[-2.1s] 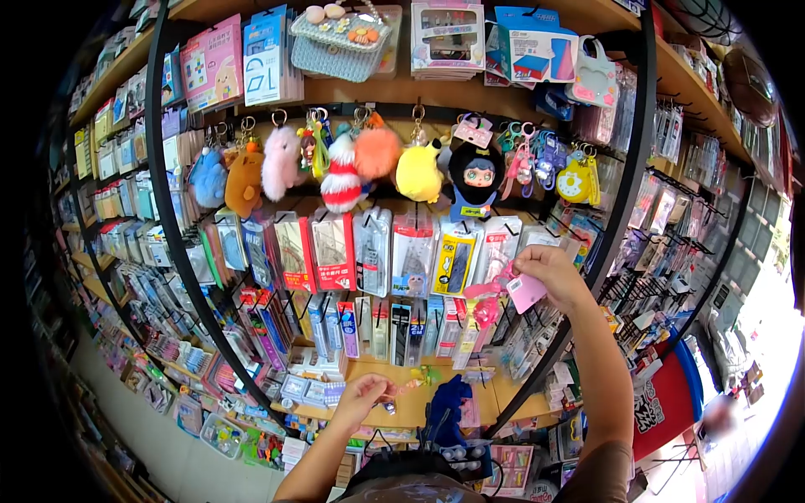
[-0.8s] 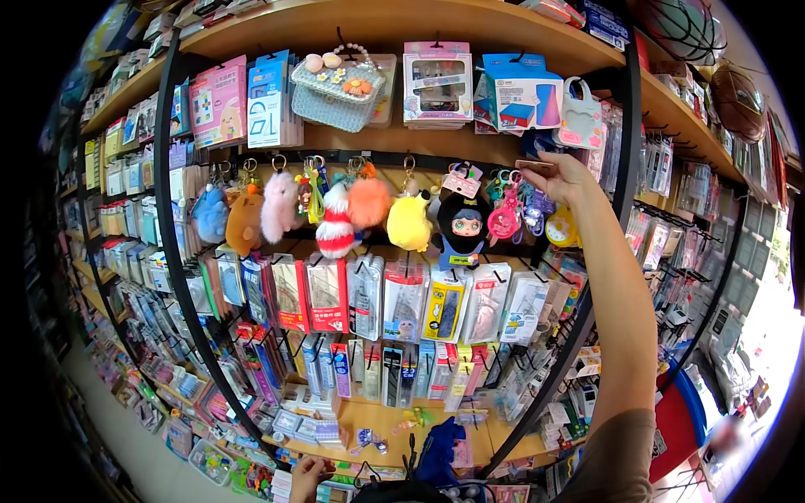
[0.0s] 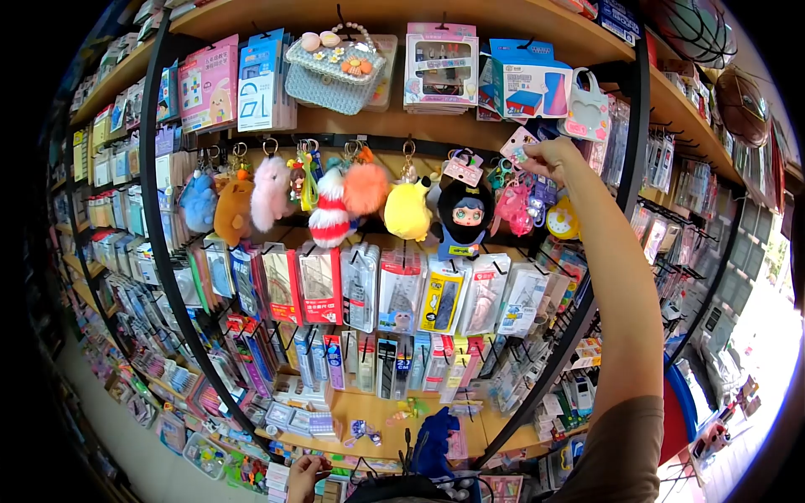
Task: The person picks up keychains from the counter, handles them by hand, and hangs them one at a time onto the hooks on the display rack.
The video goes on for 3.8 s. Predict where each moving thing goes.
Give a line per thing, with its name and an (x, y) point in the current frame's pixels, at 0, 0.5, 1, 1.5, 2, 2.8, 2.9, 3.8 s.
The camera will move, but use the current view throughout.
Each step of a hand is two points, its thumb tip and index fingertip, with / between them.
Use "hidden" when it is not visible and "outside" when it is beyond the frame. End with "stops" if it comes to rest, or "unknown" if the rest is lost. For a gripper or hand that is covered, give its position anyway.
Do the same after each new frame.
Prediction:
left hand: (317, 459)/(321, 465) (315, 464)/(319, 466) (323, 462)/(327, 467) (324, 472)/(329, 476) (327, 470)/(331, 473) (330, 472)/(334, 476) (328, 476)/(332, 480) outside
right hand: (523, 147)/(526, 152) (515, 152)/(522, 161) (521, 143)/(527, 166) (505, 158)/(511, 160) (513, 224)/(528, 215) (519, 235)/(517, 226) (523, 242)/(523, 233) (446, 457)/(445, 454)

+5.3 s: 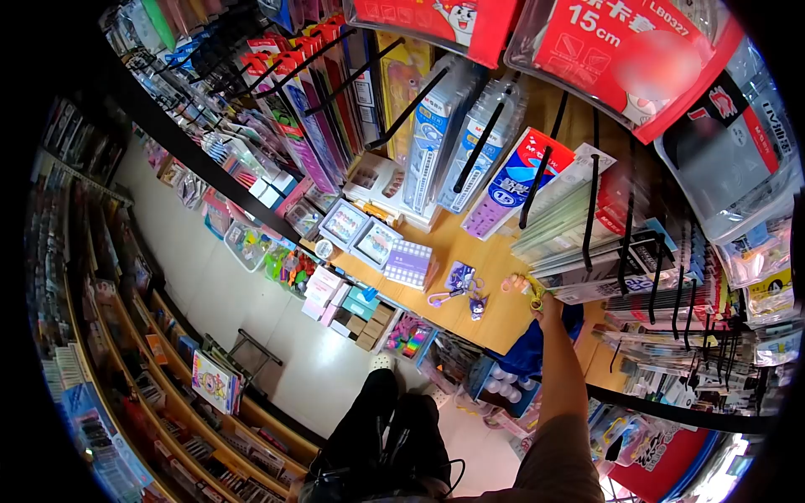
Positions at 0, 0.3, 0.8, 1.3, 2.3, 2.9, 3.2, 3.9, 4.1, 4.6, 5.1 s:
yellow keychain with green strap: (532, 293) (538, 298) (529, 344) (461, 475) hidden hidden hidden hidden hidden hidden hidden
left hand: (312, 476)/(312, 471) (312, 477)/(312, 473) (311, 422)/(317, 422) (428, 384)/(447, 385) unknown
right hand: (541, 292)/(544, 288) (554, 296)/(550, 295) (535, 335)/(531, 342) (461, 377)/(457, 362) (667, 500)/(631, 456) unknown

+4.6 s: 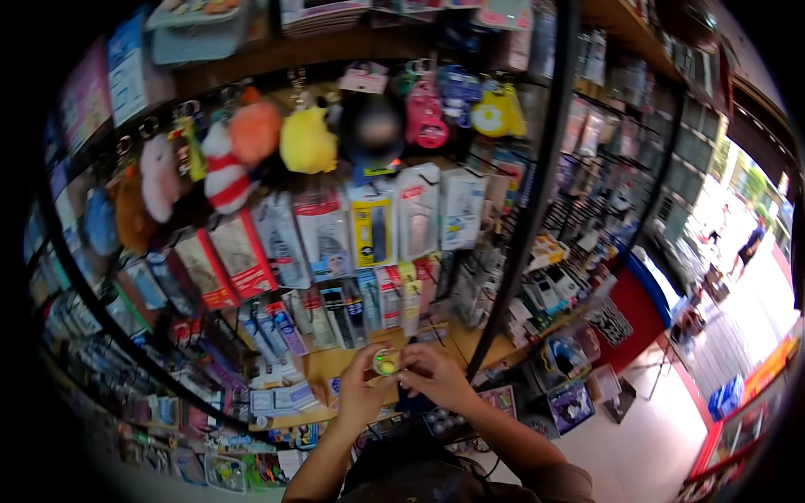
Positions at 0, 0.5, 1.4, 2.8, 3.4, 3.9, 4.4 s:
yellow keychain with green strap: (385, 363) (390, 376) (396, 374) (386, 376) (381, 379) (383, 378) (391, 380)
left hand: (397, 376)/(385, 348) (388, 377)/(384, 355) (380, 371)/(379, 354) (370, 360)/(367, 357) (369, 365)/(370, 364) (376, 374)/(374, 372) (373, 368)/(375, 372)
right hand: (400, 376)/(400, 355) (398, 384)/(398, 362) (409, 371)/(411, 370) (404, 364)/(396, 365) (401, 376)/(402, 387) (394, 376)/(396, 395) (390, 396)/(391, 383)

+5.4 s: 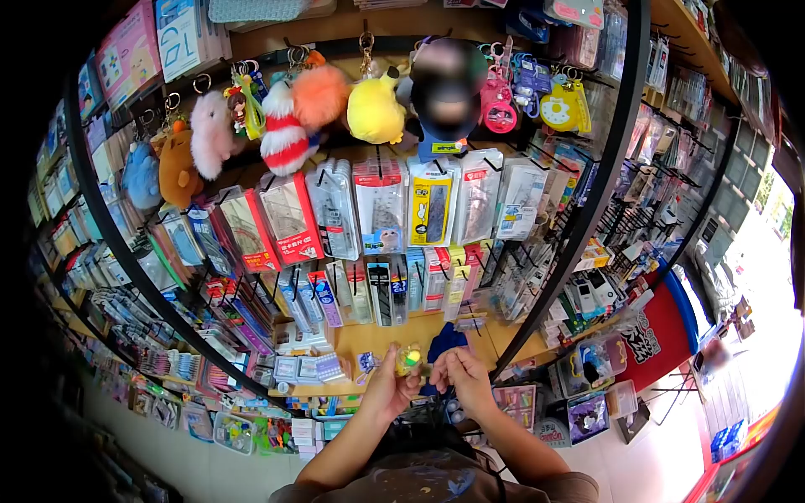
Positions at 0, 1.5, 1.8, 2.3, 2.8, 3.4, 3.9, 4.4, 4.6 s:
yellow keychain with green strap: (409, 361) (349, 395) (339, 415) (342, 415) (368, 377) (391, 343) (387, 342) (399, 352) (399, 353)
dark blue cloth: (445, 343) (445, 343) (445, 343) (445, 355) (442, 329) (400, 327) (395, 363) (415, 355) (413, 371)
left hand: (391, 346)/(412, 351) (341, 391)/(351, 391) (330, 413)/(339, 411) (333, 411)/(343, 411) (356, 373)/(367, 372) (380, 343)/(389, 336) (389, 348)/(391, 341) stops
right hand: (449, 355)/(439, 366) (476, 417)/(477, 421) (465, 403)/(463, 401) (464, 396)/(468, 391) (460, 347)/(463, 338) (411, 333)/(417, 321) (402, 336)/(401, 332) (424, 322)/(423, 323) (414, 335)/(414, 333)

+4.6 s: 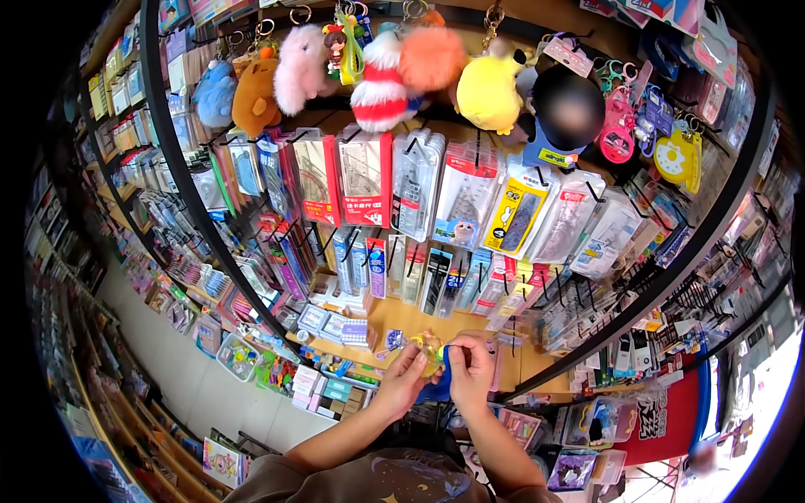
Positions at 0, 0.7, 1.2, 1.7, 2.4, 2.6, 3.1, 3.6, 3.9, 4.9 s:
yellow keychain with green strap: (431, 357) (430, 361) (437, 365) (430, 375) (422, 371) (414, 375) (416, 372) (417, 375) (411, 368) (407, 372)
dark blue cloth: (439, 384) (434, 396) (432, 399) (437, 407) (430, 401) (427, 396) (427, 407) (441, 402) (424, 410) (426, 408)
left hand: (422, 351)/(434, 343) (416, 352)/(435, 346) (422, 362)/(437, 354) (414, 368)/(436, 362) (418, 378)/(419, 360) (424, 384)/(420, 362) (428, 391)/(419, 367) (426, 395)/(423, 371) (426, 396)/(423, 375) (426, 399)/(414, 371)
right hand: (454, 345)/(455, 343) (453, 348)/(452, 350) (457, 352)/(458, 356) (457, 359)/(457, 362) (460, 368)/(460, 366) (441, 370)/(446, 366) (448, 361)/(452, 365) (458, 362)/(456, 364) (437, 370)/(447, 372) (436, 379)/(441, 383)

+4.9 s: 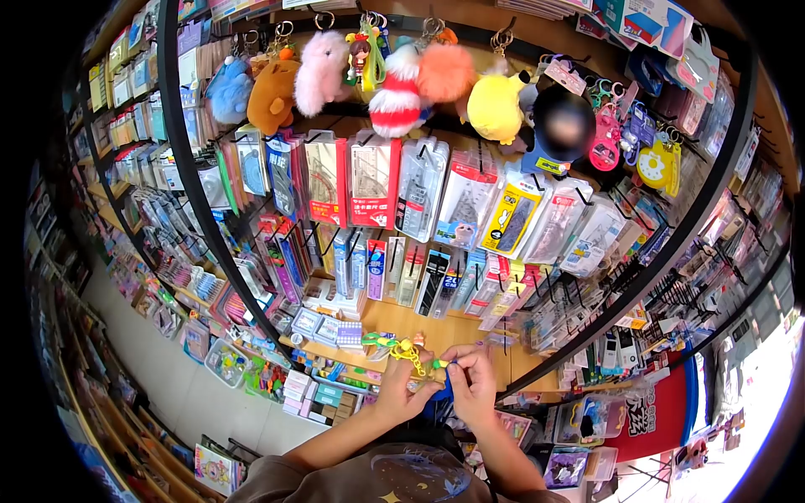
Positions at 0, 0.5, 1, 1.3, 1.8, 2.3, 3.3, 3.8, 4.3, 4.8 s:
yellow keychain with green strap: (421, 360) (423, 365) (423, 363) (429, 362) (428, 355) (419, 358) (439, 394) (494, 331) (637, 156) (624, 124)
dark blue cloth: (440, 394) (438, 397) (443, 394) (440, 393) (453, 371) (443, 357) (441, 379) stops
left hand: (440, 385)/(428, 358) (438, 387)/(430, 363) (438, 384)/(427, 360) (439, 380)/(433, 355) (413, 347)/(433, 343) (408, 362)/(416, 348) (425, 397)/(447, 386) (417, 380)/(438, 376) (381, 384)/(392, 379) (362, 385)/(373, 382)
right hand: (449, 365)/(455, 368) (452, 372)/(459, 370) (468, 362)/(473, 362) (464, 355)/(466, 354) (492, 323)/(491, 328) (471, 305)/(475, 294) (449, 368)/(451, 364) (518, 307)/(521, 303) (655, 116)/(657, 113) (647, 82)/(645, 83)

